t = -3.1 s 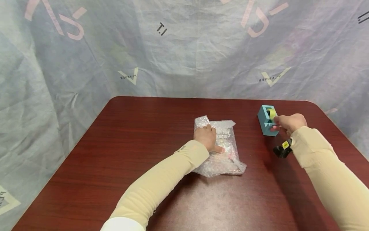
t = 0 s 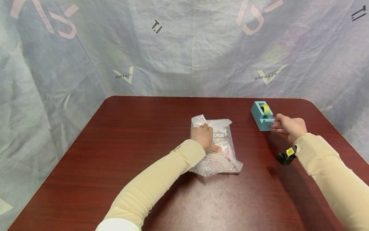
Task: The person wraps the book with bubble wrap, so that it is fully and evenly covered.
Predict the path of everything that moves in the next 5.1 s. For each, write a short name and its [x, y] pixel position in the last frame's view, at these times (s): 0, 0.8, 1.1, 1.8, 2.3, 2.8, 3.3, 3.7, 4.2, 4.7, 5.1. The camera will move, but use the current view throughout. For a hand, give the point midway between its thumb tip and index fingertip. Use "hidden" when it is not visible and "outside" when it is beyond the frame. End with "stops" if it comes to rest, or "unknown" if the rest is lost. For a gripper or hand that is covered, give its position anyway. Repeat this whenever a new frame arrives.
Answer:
strip of clear tape: [271, 117] [270, 118] [270, 118] [268, 118] [266, 119] [262, 118] stops
right hand: [276, 119] [273, 120] [275, 121] [274, 122] [269, 121] [263, 122] [261, 120] [261, 121] [259, 122] [262, 117] [259, 120]

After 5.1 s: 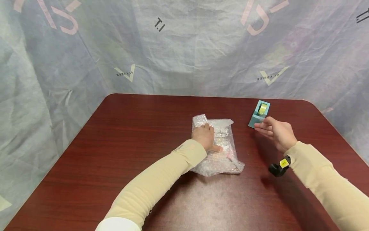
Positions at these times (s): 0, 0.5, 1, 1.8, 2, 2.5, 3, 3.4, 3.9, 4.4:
strip of clear tape: [263, 119] [258, 124] [260, 127] [265, 125] [265, 126] [264, 125] [262, 127] [262, 127] [262, 128] [259, 129]
right hand: [261, 121] [254, 129] [257, 133] [268, 128] [268, 130] [264, 131] [263, 130] [261, 132] [261, 135] [259, 134]

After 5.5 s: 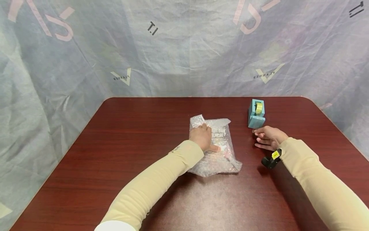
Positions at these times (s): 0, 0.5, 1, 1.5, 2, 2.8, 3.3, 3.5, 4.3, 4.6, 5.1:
strip of clear tape: [255, 130] [257, 130] [254, 134] [249, 132] [228, 124] [213, 125] [216, 132] [216, 134] [214, 134] stops
right hand: [255, 133] [259, 133] [261, 135] [253, 130] [231, 123] [215, 124] [219, 132] [219, 134] [217, 134] stops

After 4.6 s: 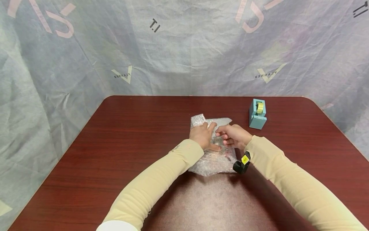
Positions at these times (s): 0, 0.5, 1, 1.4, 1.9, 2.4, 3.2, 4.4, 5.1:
right hand: [218, 134] [217, 135] [217, 137] [215, 140] [215, 141] [215, 143] [218, 143] [220, 137] [220, 138]

